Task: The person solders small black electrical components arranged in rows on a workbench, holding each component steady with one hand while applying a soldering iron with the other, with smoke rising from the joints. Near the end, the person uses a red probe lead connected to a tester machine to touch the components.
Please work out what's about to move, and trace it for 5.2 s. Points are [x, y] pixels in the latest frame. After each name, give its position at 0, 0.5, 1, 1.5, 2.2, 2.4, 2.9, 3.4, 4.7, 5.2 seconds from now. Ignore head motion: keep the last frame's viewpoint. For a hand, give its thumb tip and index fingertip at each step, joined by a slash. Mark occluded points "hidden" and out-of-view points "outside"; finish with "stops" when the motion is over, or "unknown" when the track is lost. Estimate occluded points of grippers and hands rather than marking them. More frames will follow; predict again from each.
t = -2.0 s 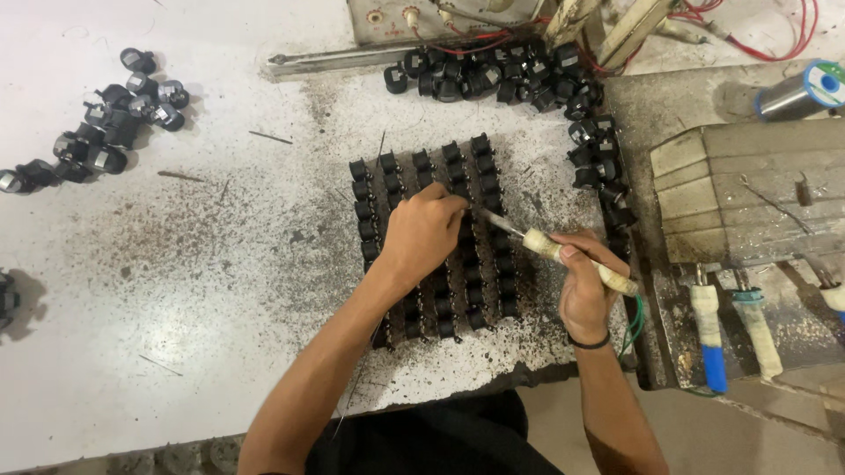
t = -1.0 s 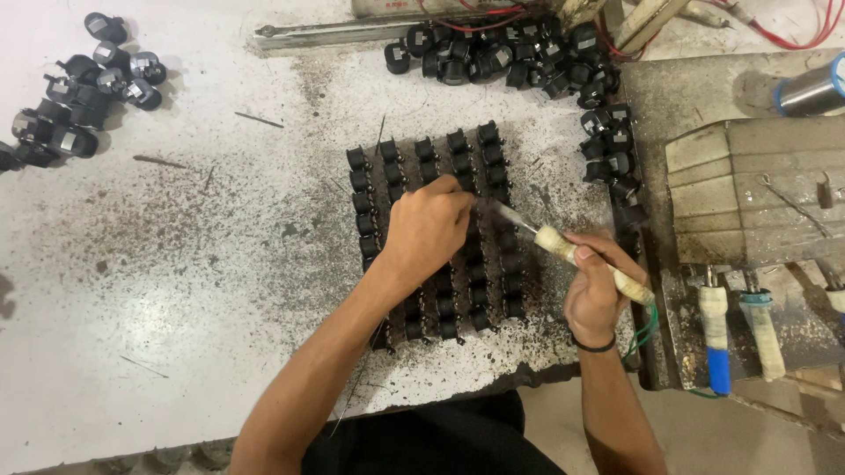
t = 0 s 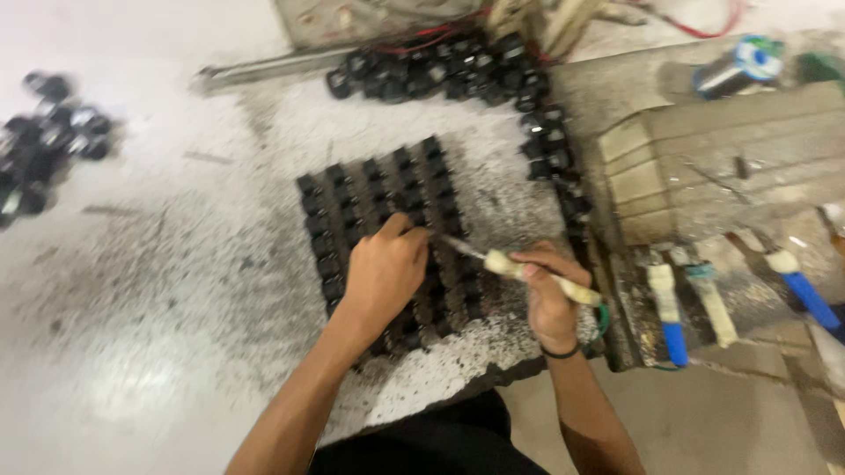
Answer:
cream-handled soldering iron with green cord: [507, 265] [490, 260] [496, 255] [502, 248] [505, 271] [506, 277] [518, 283] [528, 278] [524, 314] [519, 318]
left hand: [422, 244]/[427, 240] [414, 234]/[417, 226] [418, 223]/[420, 221] [423, 220]/[423, 217] [421, 244]/[425, 243] [420, 250]/[424, 248] [426, 258]/[431, 250] [426, 251]/[423, 247] [434, 284]/[441, 273] [433, 283]/[436, 276]
right hand: [530, 271]/[520, 258] [507, 266]/[497, 252] [511, 253]/[504, 241] [525, 251]/[516, 237] [526, 276]/[519, 262] [528, 280]/[520, 267] [542, 293]/[535, 274] [557, 289]/[549, 270] [554, 324]/[543, 304] [542, 330]/[535, 310]

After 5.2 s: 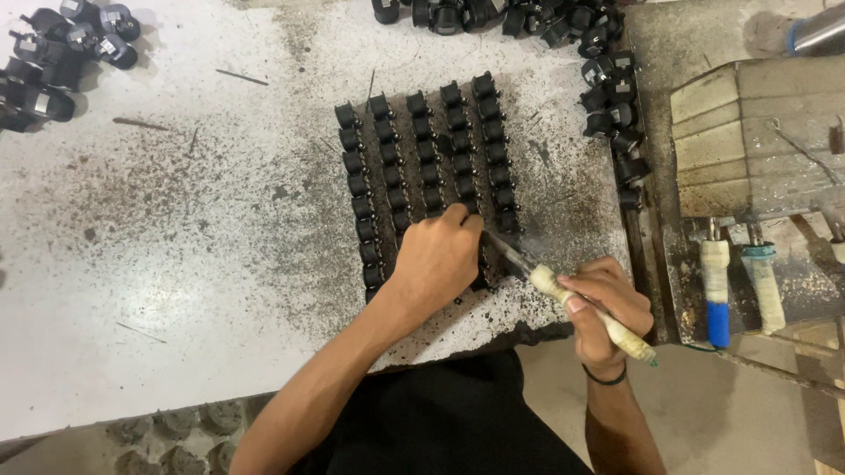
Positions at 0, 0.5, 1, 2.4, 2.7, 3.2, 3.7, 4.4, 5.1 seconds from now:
cream-handled soldering iron with green cord: [551, 284] [562, 301] [561, 312] [569, 340] [571, 337] [568, 342] [558, 353] [804, 282] [815, 249]
left hand: [465, 240]/[469, 233] [464, 270]/[475, 253] [469, 277]/[479, 260] [466, 308]/[478, 285] [468, 315]/[481, 288] [475, 301]/[481, 286] [475, 303]/[486, 283] [450, 349]/[458, 343] [459, 374]/[469, 367]
right hand: [574, 298]/[569, 277] [592, 323]/[584, 296] [594, 331]/[582, 305] [600, 364]/[593, 337] [605, 364]/[594, 335] [604, 362]/[592, 338] [577, 379]/[574, 363] [834, 322]/[794, 290] outside

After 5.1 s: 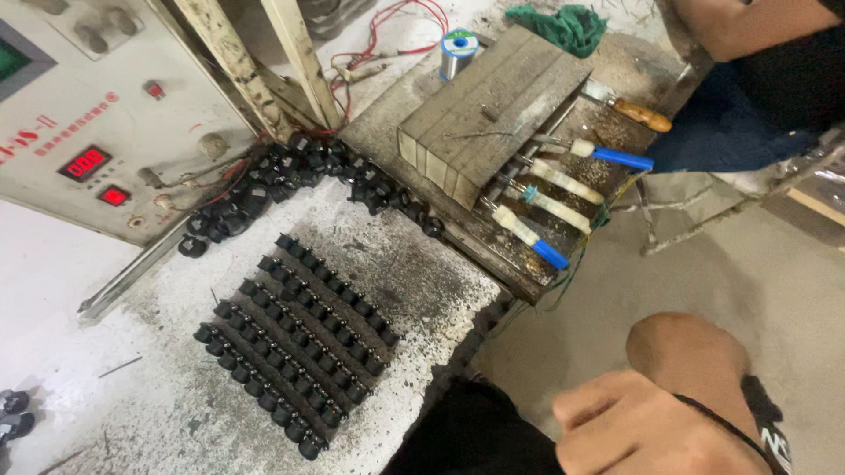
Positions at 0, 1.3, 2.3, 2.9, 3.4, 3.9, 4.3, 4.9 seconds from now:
blue-handled soldering iron with yellow cord: [582, 148] [644, 268] [367, 201] [396, 240] stops
thin length of solder wire: hidden [518, 426] outside [312, 397] [311, 396] [309, 396] [312, 395] [318, 392]
left hand: [464, 451]/[465, 437] [499, 421]/[507, 414] [87, 345]/[86, 324] [306, 276]/[311, 267] [308, 267]/[313, 261] stops
right hand: outside/[671, 457] [651, 282]/[670, 267] [375, 185]/[357, 190] [395, 239]/[386, 230] stops

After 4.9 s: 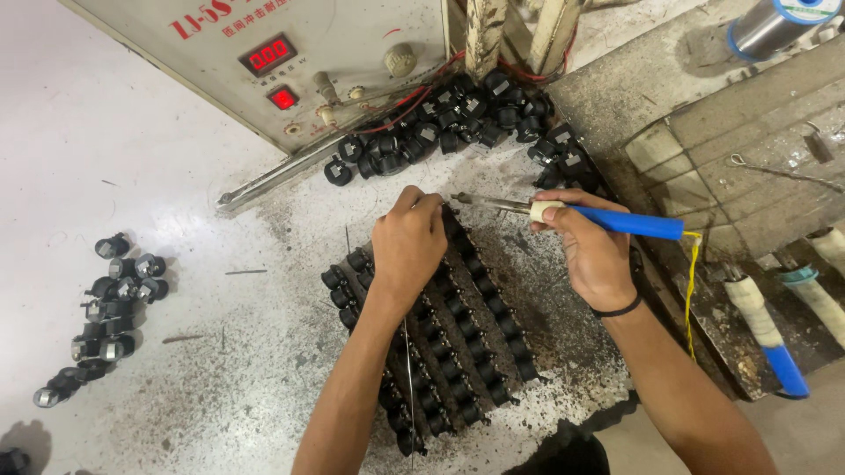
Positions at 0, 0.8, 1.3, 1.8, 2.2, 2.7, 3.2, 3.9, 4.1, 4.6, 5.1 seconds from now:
blue-handled soldering iron with yellow cord: [548, 211] [552, 231] [556, 227] [556, 227] [552, 227] [562, 244] [563, 241] [570, 240] [570, 241] [568, 242] [558, 243]
thin length of solder wire: [407, 340] [410, 357] [413, 353] [415, 352] [413, 352] [415, 376] [415, 373] [419, 376] [420, 374] [417, 372] [416, 364]
left hand: [436, 209]/[438, 205] [442, 225]/[446, 215] [446, 223]/[450, 216] [445, 222]/[447, 217] [447, 217]/[446, 215] [447, 244]/[454, 231] [452, 234]/[455, 227] [456, 236]/[459, 229] [454, 240]/[459, 230] [455, 233]/[455, 228] [448, 231]/[450, 227]
right hand: [552, 214]/[543, 202] [556, 234]/[548, 221] [564, 229]/[551, 216] [566, 226]/[555, 212] [559, 227]/[548, 211] [570, 250]/[559, 233] [570, 244]/[560, 231] [580, 240]/[567, 228] [581, 240]/[568, 227] [578, 244]/[565, 231] [566, 245]/[555, 228]

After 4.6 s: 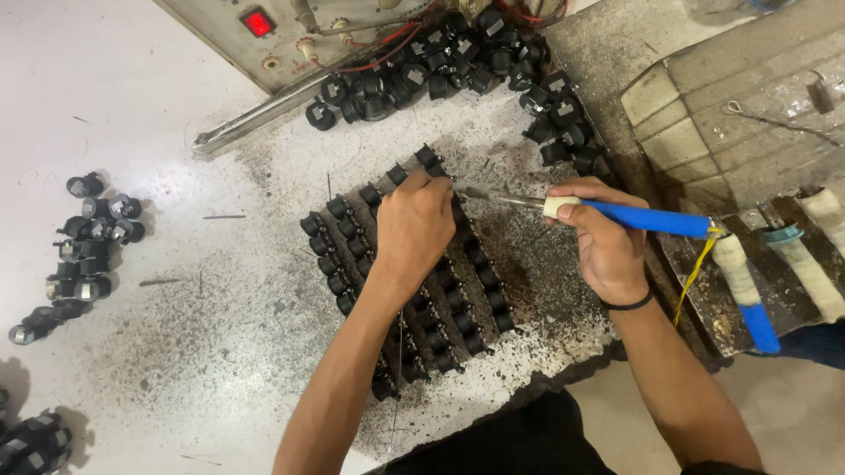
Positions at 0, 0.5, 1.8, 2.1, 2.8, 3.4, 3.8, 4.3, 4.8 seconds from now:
blue-handled soldering iron with yellow cord: [561, 207] [551, 208] [572, 231] [581, 225] [582, 247] [585, 247] [589, 247] [589, 244] [598, 243]
thin length of solder wire: [401, 332] [400, 324] [411, 357] [418, 352] [410, 372] [414, 371] [419, 377] [418, 375] [413, 372]
left hand: [446, 194]/[447, 189] [439, 191]/[442, 187] [455, 215]/[455, 214] [454, 217]/[460, 209] [450, 232]/[454, 219] [462, 233]/[467, 226] [466, 238]/[468, 232] [465, 236]/[467, 230] [462, 224]/[460, 221]
right hand: [571, 209]/[559, 195] [559, 210]/[548, 192] [580, 234]/[569, 217] [586, 231]/[575, 214] [590, 249]/[579, 227] [592, 254]/[578, 233] [599, 251]/[585, 232] [599, 248]/[586, 229] [624, 237]/[605, 224]

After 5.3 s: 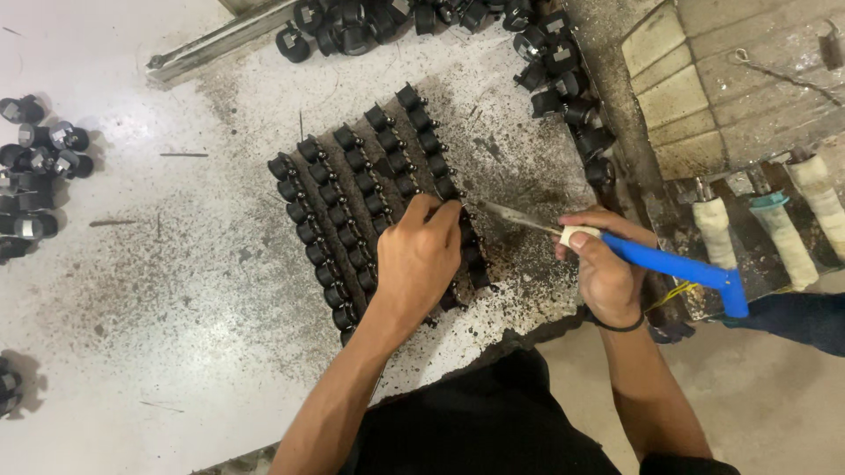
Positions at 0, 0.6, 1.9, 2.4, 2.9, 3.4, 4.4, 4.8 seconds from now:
blue-handled soldering iron with yellow cord: [580, 237] [583, 240] [592, 264] [598, 266] [604, 265] [605, 264] [615, 300] [608, 310]
left hand: [452, 220]/[458, 206] [453, 223]/[458, 209] [456, 243]/[461, 225] [467, 241]/[471, 233] [473, 245]/[473, 233] [468, 239]/[471, 229] [483, 272]/[484, 253] [480, 271]/[484, 253]
right hand: [579, 237]/[567, 222] [587, 237]/[573, 224] [598, 260]/[584, 243] [601, 264]/[584, 246] [610, 262]/[596, 247] [608, 263]/[591, 249] [621, 299]/[607, 280] [613, 307]/[600, 286]

